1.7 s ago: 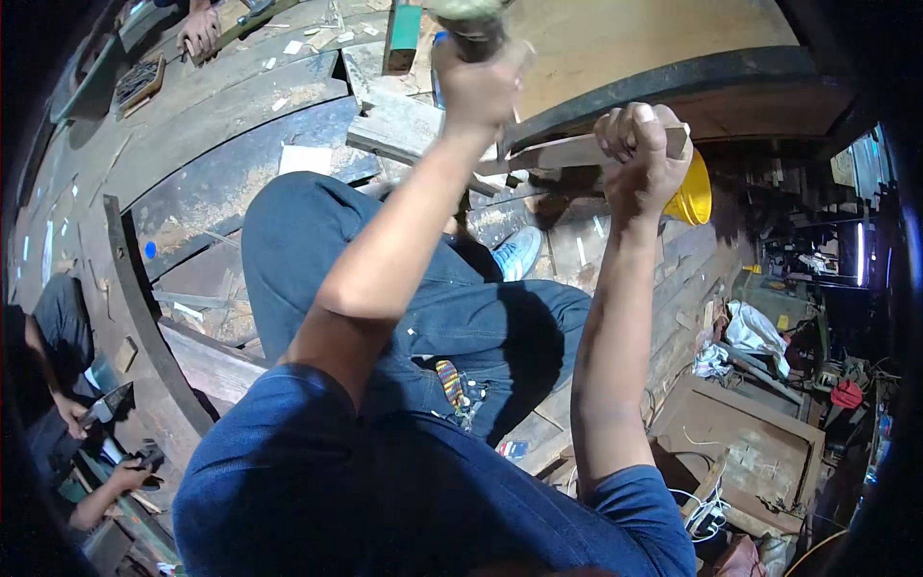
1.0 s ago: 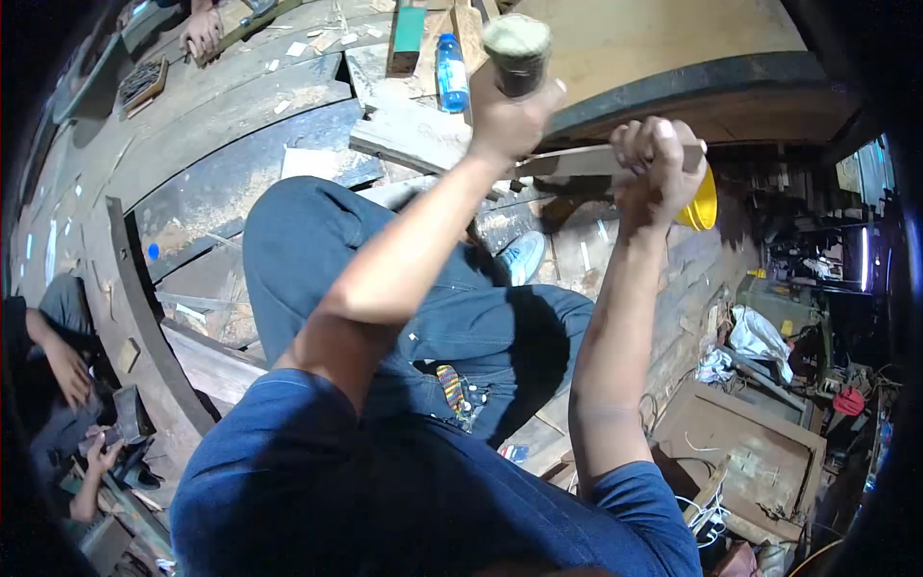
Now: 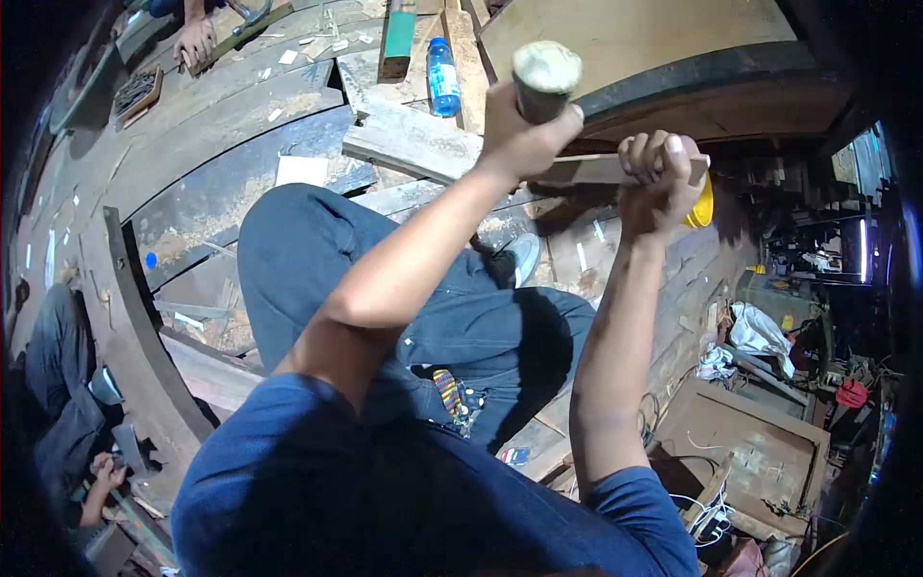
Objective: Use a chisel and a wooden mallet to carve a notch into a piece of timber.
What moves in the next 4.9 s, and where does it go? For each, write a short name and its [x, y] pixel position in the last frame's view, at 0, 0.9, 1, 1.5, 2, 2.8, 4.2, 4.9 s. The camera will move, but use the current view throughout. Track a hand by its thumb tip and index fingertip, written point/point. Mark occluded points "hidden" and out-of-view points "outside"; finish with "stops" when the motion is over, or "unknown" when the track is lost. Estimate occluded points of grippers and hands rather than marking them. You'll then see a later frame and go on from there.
large wooden-handled chisel: [544, 95] [555, 96] [545, 100] [506, 76] [512, 72] [511, 75] [476, 51] [530, 87]
thin wooden slat: [601, 170] [594, 164] [595, 168] [595, 172] [592, 172] [596, 172] [596, 181] [580, 170]
left hand: [576, 107]/[562, 93] [573, 107]/[563, 92] [573, 103]/[561, 89] [559, 83]/[543, 81] [561, 82]/[545, 74] [564, 80]/[548, 74] [546, 36]/[534, 44] [566, 103]/[554, 88]
right hand: [671, 137]/[671, 171] [654, 126]/[654, 159] [662, 132]/[660, 162] [685, 139]/[680, 168] [665, 138]/[659, 167] [684, 143]/[675, 174] [669, 158]/[668, 191] [632, 140]/[641, 178]

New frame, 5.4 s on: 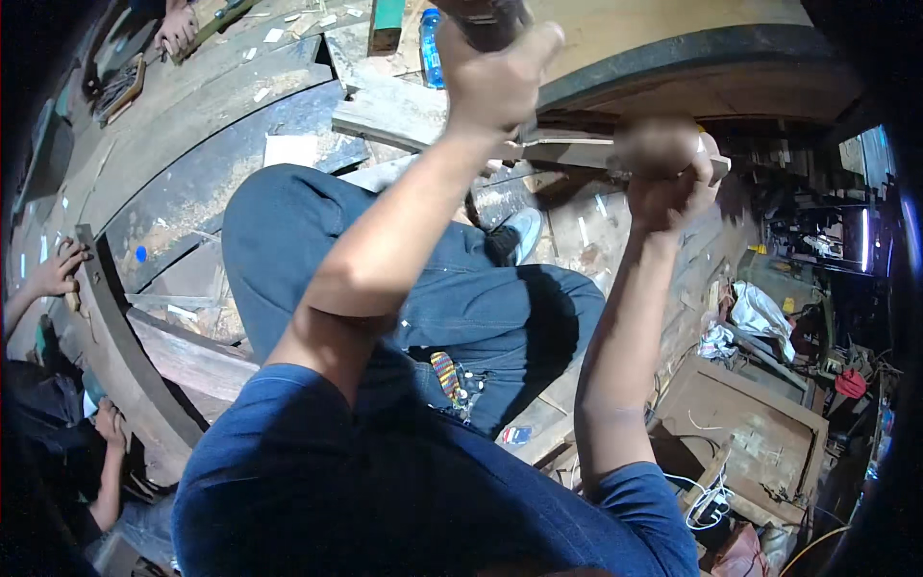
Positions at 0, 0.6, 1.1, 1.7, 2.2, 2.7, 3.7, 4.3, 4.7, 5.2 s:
large wooden-handled chisel: [487, 23] [549, 64] [521, 49] [472, 16] [450, 16] [502, 32] [504, 42] [480, 22] [513, 37] [576, 89]
left hand: [553, 35]/[540, 40] [581, 72]/[566, 57] [569, 52]/[551, 47] [548, 15]/[529, 23] outside/[533, 11] [566, 38]/[557, 38] [559, 47]/[554, 33] [545, 33]/[533, 29] [578, 49]/[566, 50] [597, 98]/[590, 65]
right hand: [689, 137]/[687, 170] [676, 127]/[677, 161] [697, 148]/[691, 177] [695, 152]/[688, 181] [691, 141]/[691, 174] [679, 129]/[678, 165] [669, 117]/[669, 151] [680, 120]/[680, 156] [682, 130]/[682, 165] [675, 123]/[676, 161]

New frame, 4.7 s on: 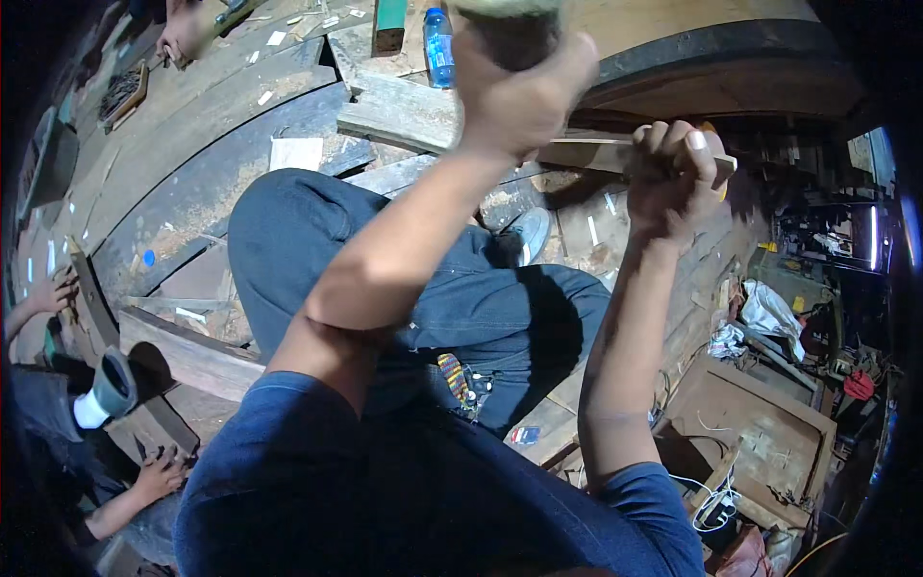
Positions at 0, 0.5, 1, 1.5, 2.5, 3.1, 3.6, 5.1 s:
large wooden-handled chisel: [513, 38] [580, 89] [530, 58] [495, 25] [560, 73] [473, 18] [507, 36] [558, 72]
left hand: [580, 49]/[569, 50] [601, 98]/[593, 65] [577, 69]/[567, 53] [559, 12]/[543, 28] [587, 88]/[580, 63] [545, 8]/[533, 28] [564, 51]/[549, 52] [594, 87]/[572, 54]
right hand: [687, 129]/[688, 166] [680, 123]/[682, 161] [687, 140]/[688, 171] [702, 148]/[696, 177] [675, 130]/[675, 162] [696, 147]/[692, 177] [685, 151]/[685, 180] [679, 139]/[683, 171]

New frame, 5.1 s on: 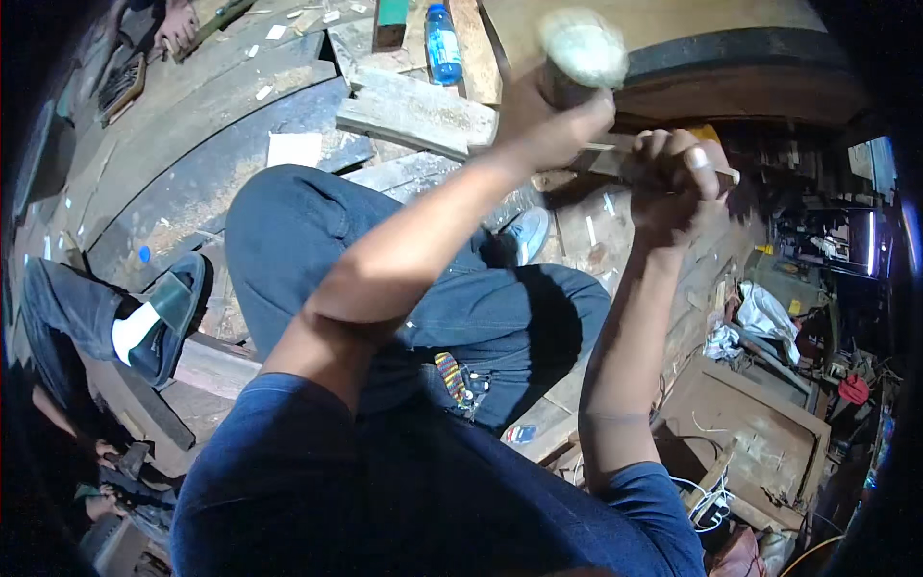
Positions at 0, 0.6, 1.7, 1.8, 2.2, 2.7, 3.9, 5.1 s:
large wooden-handled chisel: [574, 78] [515, 29] [298, 65] [292, 63] [298, 68] [302, 68] [296, 69] outside
thin wooden slat: [609, 162] [623, 166] [604, 116] [597, 113] [594, 109] [594, 114] [603, 94] [581, 110]
left hand: [610, 95]/[589, 61] [577, 42]/[575, 40] [293, 8]/[284, 17] [284, 9]/[275, 17] [282, 10]/[275, 18] [285, 6]/[277, 16] [280, 9]/[274, 18] outside
right hand: [690, 151]/[691, 182] [706, 162]/[700, 193] [704, 67]/[695, 84] [704, 64]/[695, 79] [704, 53]/[699, 57] [706, 63]/[706, 70] [723, 57]/[706, 57] [689, 51]/[656, 74]

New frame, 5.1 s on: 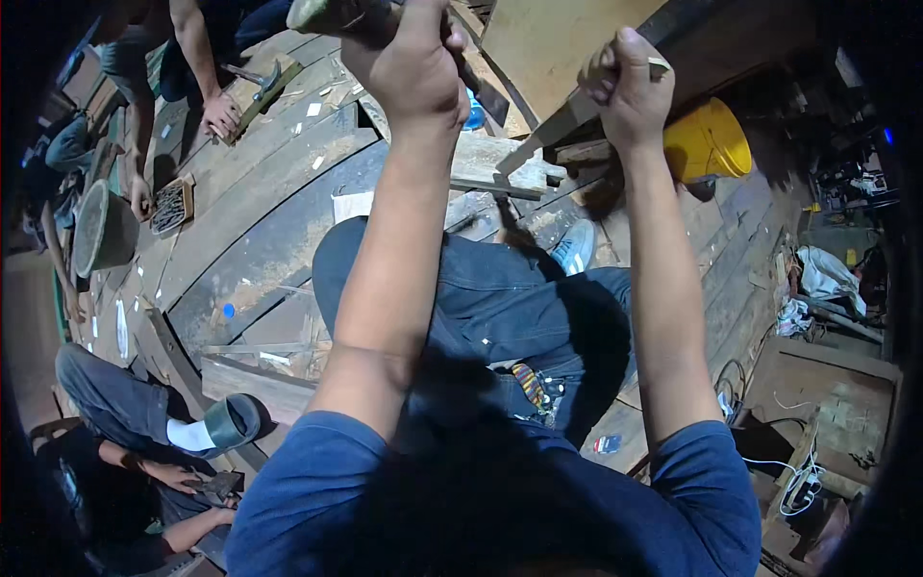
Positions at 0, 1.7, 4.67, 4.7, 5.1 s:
large wooden-handled chisel: [397, 32] [443, 51] [432, 57] [444, 57] [457, 56]
left hand: outside/[424, 2] [480, 59]/[482, 61] [514, 30]/[509, 35] [514, 26]/[507, 27] [496, 23]/[500, 38]
right hand: [626, 33]/[612, 65] [643, 54]/[625, 91] [640, 56]/[627, 92] [640, 55]/[626, 91] [655, 63]/[635, 94]

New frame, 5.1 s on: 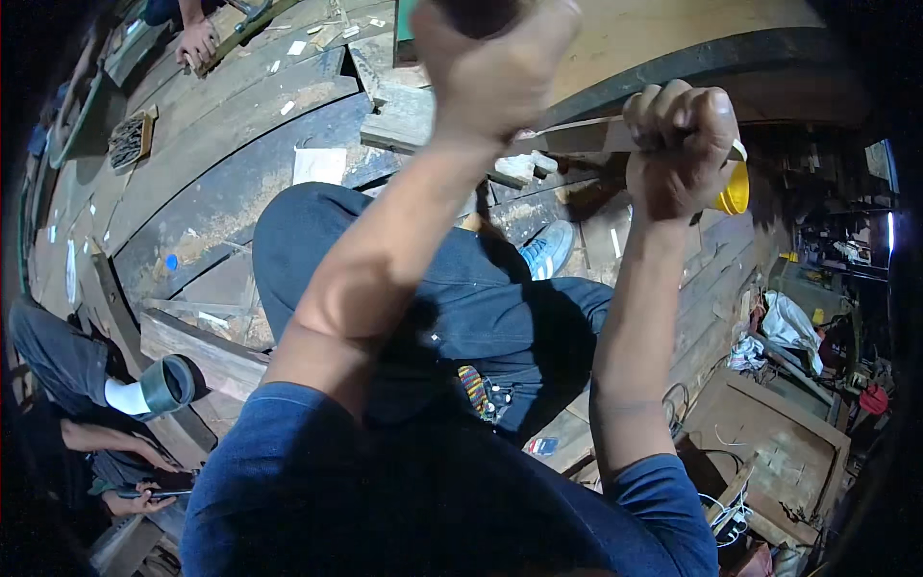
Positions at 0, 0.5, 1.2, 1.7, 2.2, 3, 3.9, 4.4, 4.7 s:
large wooden-handled chisel: [479, 14] [553, 49] [570, 63] [491, 20] [529, 28] [568, 53] [473, 10] [513, 30] outside
left hand: outside/[543, 7] [594, 50]/[581, 45] [604, 80]/[590, 58] [560, 2]/[542, 10] [576, 30]/[564, 26] [605, 65]/[589, 30] outside/[550, 27] [576, 43]/[574, 59] [550, 15]/[559, 29]
right hand: [720, 100]/[681, 123] [692, 87]/[656, 117] [711, 125]/[675, 149] [731, 125]/[693, 145] [721, 108]/[681, 134] [710, 114]/[670, 134] [725, 131]/[686, 151] [706, 120]/[664, 147] [714, 119]/[673, 145]

